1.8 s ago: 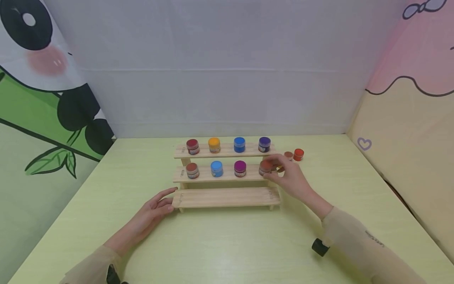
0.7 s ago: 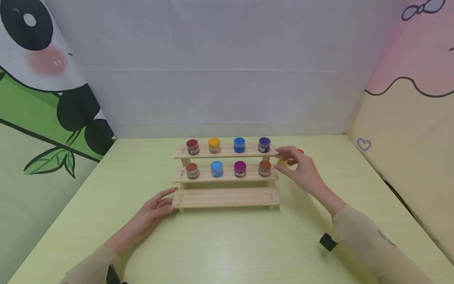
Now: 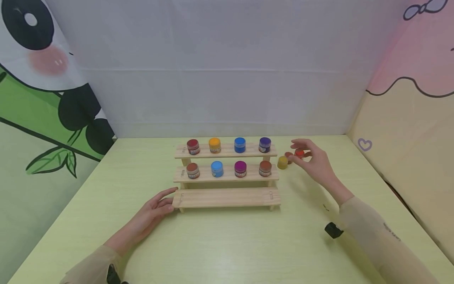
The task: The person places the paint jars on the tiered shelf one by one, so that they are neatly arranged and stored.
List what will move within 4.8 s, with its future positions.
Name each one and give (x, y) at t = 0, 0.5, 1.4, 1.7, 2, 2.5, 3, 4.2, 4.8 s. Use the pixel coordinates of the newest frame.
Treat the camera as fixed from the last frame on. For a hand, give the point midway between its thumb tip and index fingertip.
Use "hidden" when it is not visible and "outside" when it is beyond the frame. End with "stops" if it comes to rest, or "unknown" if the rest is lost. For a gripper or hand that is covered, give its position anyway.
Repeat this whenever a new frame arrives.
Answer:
red-orange paint jar: (299, 155) (299, 155) (299, 155) (299, 155) (299, 156) (299, 157) (300, 156) (288, 165) (267, 184)
right hand: (284, 149) (291, 144) (289, 148) (289, 151) (290, 155) (292, 156) (293, 154) (282, 163) (261, 183)

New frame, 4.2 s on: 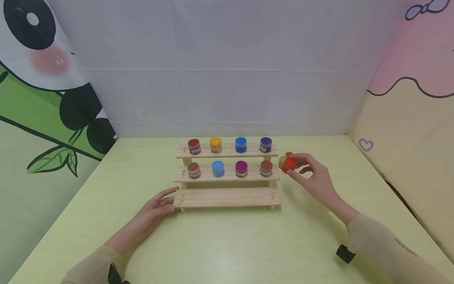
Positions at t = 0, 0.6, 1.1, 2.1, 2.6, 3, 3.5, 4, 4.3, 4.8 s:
red-orange paint jar: (289, 165) (268, 184) (244, 193) (206, 195) (196, 196) stops
right hand: (283, 163) (262, 183) (237, 191) (200, 193) (190, 195) (188, 193) (188, 194) (194, 193) (204, 192) (227, 173)

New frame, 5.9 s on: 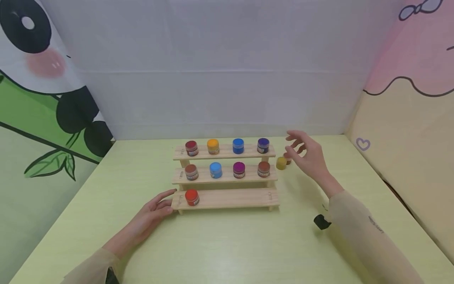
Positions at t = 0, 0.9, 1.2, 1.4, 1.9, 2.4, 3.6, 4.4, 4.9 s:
light brown paint jar: (287, 159) (287, 159) (287, 159) (288, 158) (290, 162) (290, 163) (291, 159) (269, 170) (245, 186)
right hand: (280, 140) (277, 151) (276, 157) (277, 160) (281, 162) (282, 164) (282, 158) (261, 170) (238, 185)

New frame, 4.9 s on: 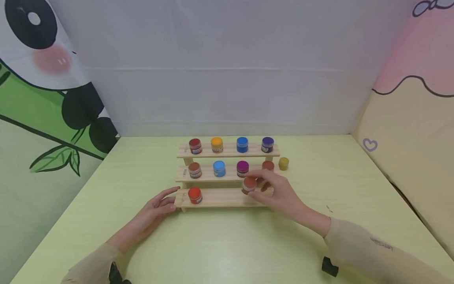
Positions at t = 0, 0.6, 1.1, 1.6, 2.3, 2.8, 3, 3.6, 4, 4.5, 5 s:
light brown paint jar: (249, 185) (231, 192) (224, 194) (221, 195) stops
right hand: (241, 184) (223, 191) (217, 193) (215, 194) (216, 194) (224, 193) (230, 187) (252, 165) (269, 152) (280, 144) (281, 143)

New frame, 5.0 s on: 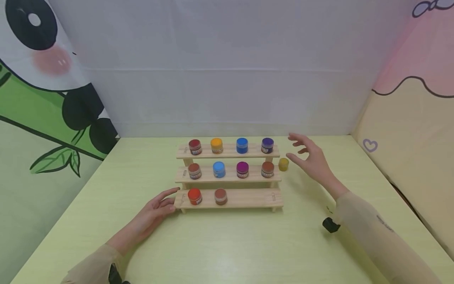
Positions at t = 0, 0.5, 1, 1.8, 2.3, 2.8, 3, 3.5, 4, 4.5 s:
mustard yellow paint jar: (283, 164) (283, 164) (283, 164) (284, 165) (288, 160) (292, 152) (291, 151) (273, 161) (256, 176) (248, 184)
right hand: (281, 144) (277, 154) (276, 160) (276, 163) (280, 158) (285, 151) (284, 151) (268, 161) (251, 175) (241, 183)

